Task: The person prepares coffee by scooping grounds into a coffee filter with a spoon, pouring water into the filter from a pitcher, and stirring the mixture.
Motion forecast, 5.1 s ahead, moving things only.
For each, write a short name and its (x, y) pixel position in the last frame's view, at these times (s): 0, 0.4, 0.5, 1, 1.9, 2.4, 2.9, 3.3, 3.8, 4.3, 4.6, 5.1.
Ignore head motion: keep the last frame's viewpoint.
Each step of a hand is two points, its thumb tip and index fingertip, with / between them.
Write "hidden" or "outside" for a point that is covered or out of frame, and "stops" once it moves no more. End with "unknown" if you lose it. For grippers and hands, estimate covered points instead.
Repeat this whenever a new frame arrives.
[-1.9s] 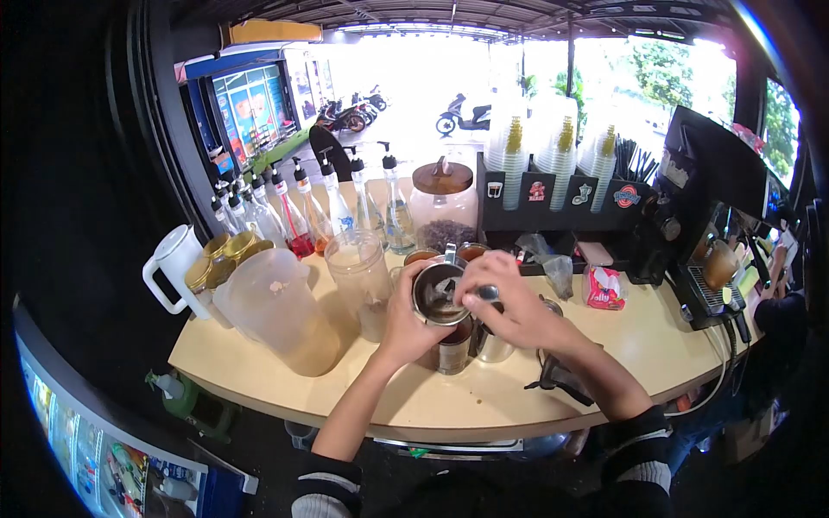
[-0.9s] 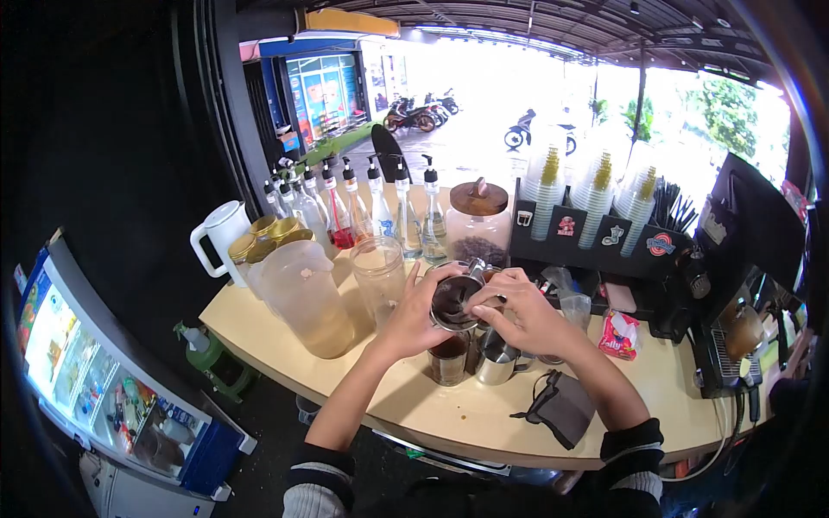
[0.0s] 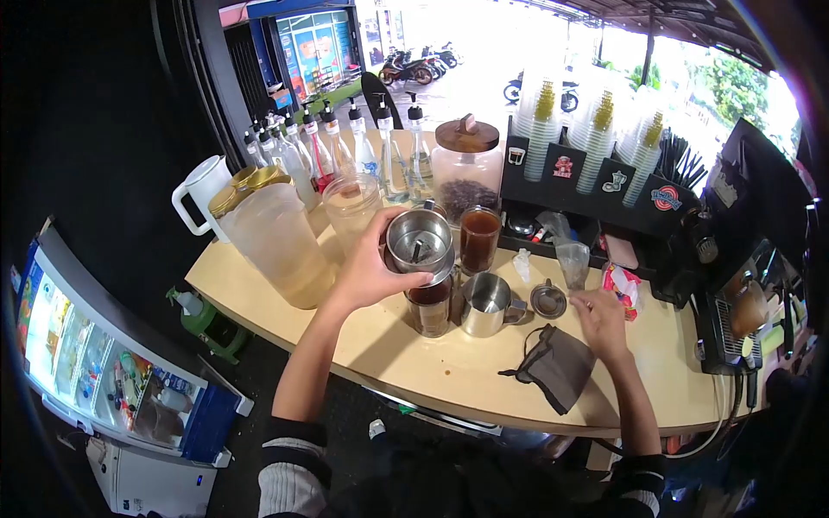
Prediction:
steel coffee filter cup: (420, 245) (410, 246) (413, 247) (426, 257) stops
clear jar of coffee grounds: (355, 215) (355, 215) (355, 215) (355, 215) (355, 215) (355, 225) (366, 246) (363, 254) (360, 252) (361, 254) (360, 253) (369, 244)
left hand: (429, 279)/(410, 213) (423, 280)/(399, 218) (426, 282)/(402, 219) (441, 290)/(414, 228) (409, 289)/(372, 229) (377, 249)/(334, 212) (375, 281)/(342, 228) (372, 280)/(333, 227) (372, 274)/(332, 223) (374, 278)/(333, 226) stops
right hand: (575, 304)/(575, 295) (556, 332)/(551, 321) (555, 335)/(549, 325) (555, 334)/(550, 327) (556, 330)/(558, 323) (527, 295)/(528, 295) (334, 245)/(327, 237) (382, 269)/(384, 266) (394, 272)/(392, 264) (383, 275)/(384, 270) (361, 264)/(362, 257) (342, 252)/(345, 251)

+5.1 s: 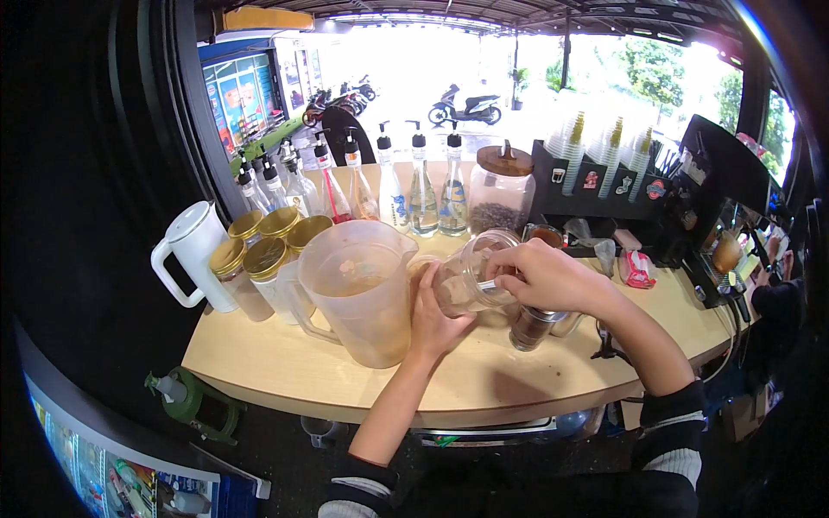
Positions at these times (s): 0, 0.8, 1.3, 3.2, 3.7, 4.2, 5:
clear jar of coffee grounds: (477, 275) (475, 270) (457, 264) (453, 269) (454, 269) (455, 267) (462, 266)
white plastic spoon: (490, 284) (505, 264) (576, 244) (574, 263) (580, 258) (588, 267) (476, 213)
left hand: (473, 314)/(434, 262) (478, 311)/(433, 260) (479, 307)/(430, 267) (467, 314)/(428, 279) (468, 312)/(429, 278) (470, 311)/(431, 277) (473, 307)/(424, 272)
right hand: (506, 282)/(497, 282) (534, 269)/(535, 263) (600, 249)/(595, 244) (595, 273)/(588, 263) (601, 269)/(595, 260) (609, 278)/(604, 270) (496, 211)/(489, 202)

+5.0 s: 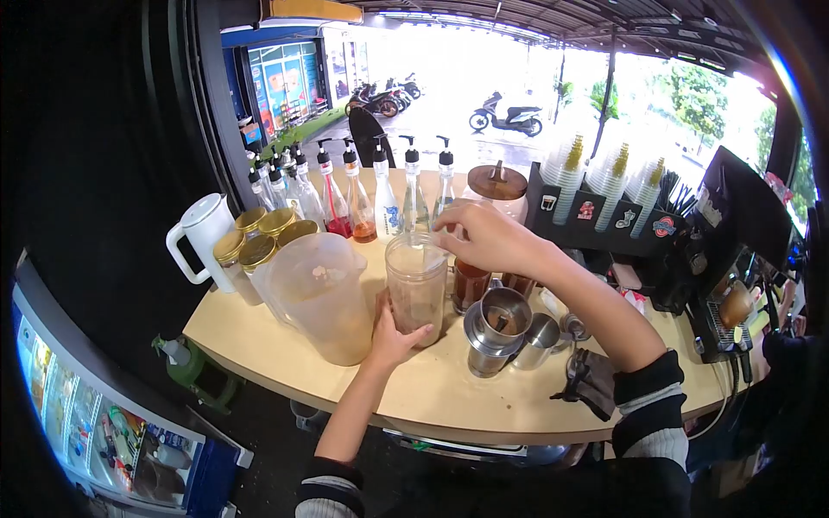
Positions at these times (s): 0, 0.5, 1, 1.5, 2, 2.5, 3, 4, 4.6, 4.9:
small steel pitcher: (538, 341) (538, 341) (538, 341) (540, 342) (563, 343) (570, 296) (549, 280) (547, 277) (548, 269) (544, 266)
left hand: (431, 326)/(392, 285) (426, 341)/(397, 311) (510, 344)/(480, 295) (510, 341)/(478, 297) (509, 343)/(479, 299) (517, 347)/(490, 300) stops
right hand: (440, 240)/(440, 230) (584, 317)/(583, 312) (577, 343)/(577, 337) (573, 352)/(570, 340) (587, 330)/(587, 335) (595, 276)/(601, 276) (565, 254)/(582, 252) (556, 260)/(570, 253) (557, 252)/(573, 247) (554, 249)/(568, 242)

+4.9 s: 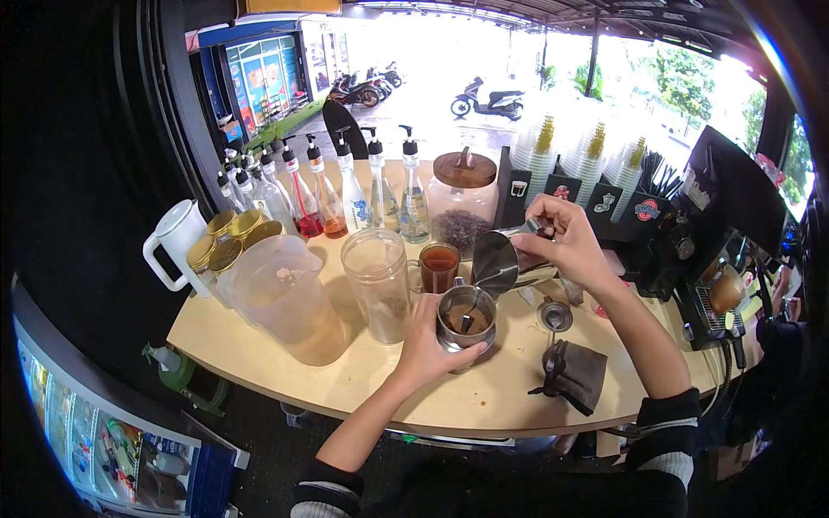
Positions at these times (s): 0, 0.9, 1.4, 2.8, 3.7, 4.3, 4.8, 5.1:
small metal stirring spoon: (553, 339) hidden hidden (477, 315) stops
small steel pitcher: (505, 260) (533, 316) (518, 331) stops
right hand: (515, 241)/(531, 233) (544, 294)/(555, 296) (529, 306)/(529, 305) (500, 315)/(491, 299) (496, 330)/(489, 311) (491, 322)/(485, 304) (506, 326)/(495, 308) (501, 328)/(489, 313)

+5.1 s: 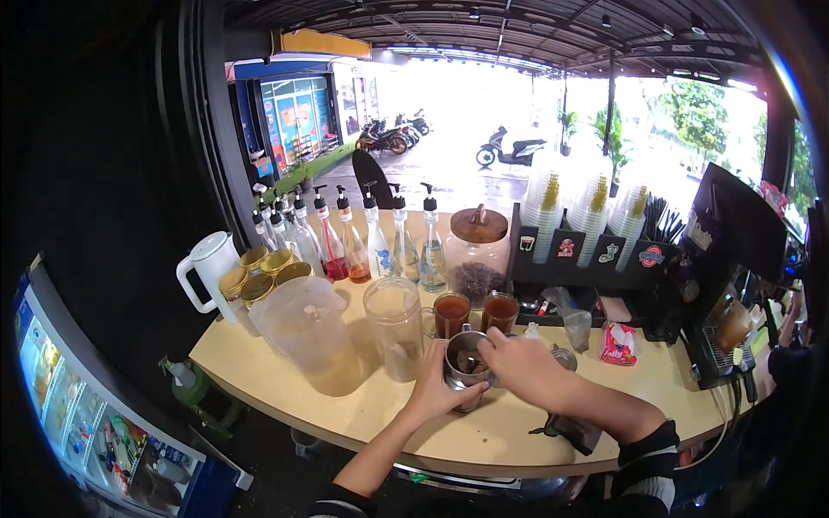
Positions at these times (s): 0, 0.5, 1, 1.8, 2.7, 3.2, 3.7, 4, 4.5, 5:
left hand: (486, 384)/(460, 345) (486, 385)/(460, 344) (488, 383)/(462, 336) (475, 378)/(471, 322) (468, 378)/(476, 320) (479, 381)/(478, 325) stops

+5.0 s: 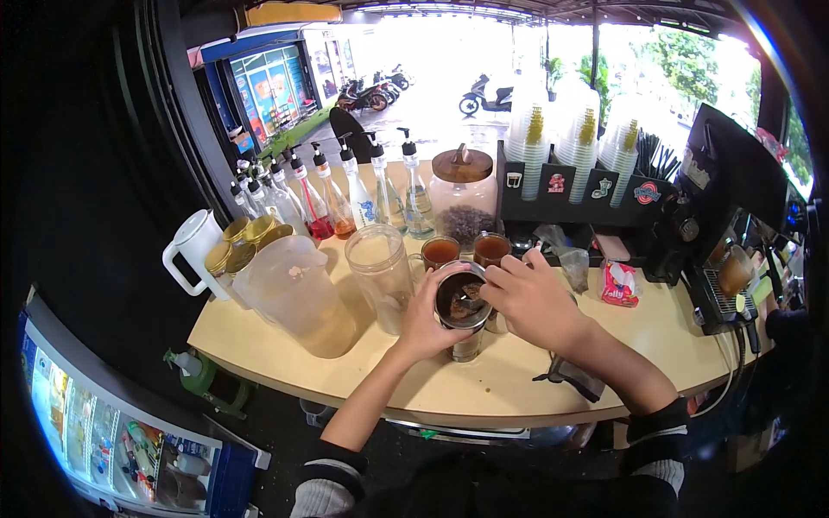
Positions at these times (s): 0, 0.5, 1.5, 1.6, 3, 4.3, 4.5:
small metal stirring spoon: (474, 297) (467, 298) (468, 302) (475, 300) (462, 298) stops
left hand: (473, 329)/(463, 269) (478, 326)/(461, 270) (479, 325)/(460, 268) (480, 324)/(460, 268) (475, 319)/(455, 264) (449, 326)/(466, 262) (453, 326)/(463, 262)

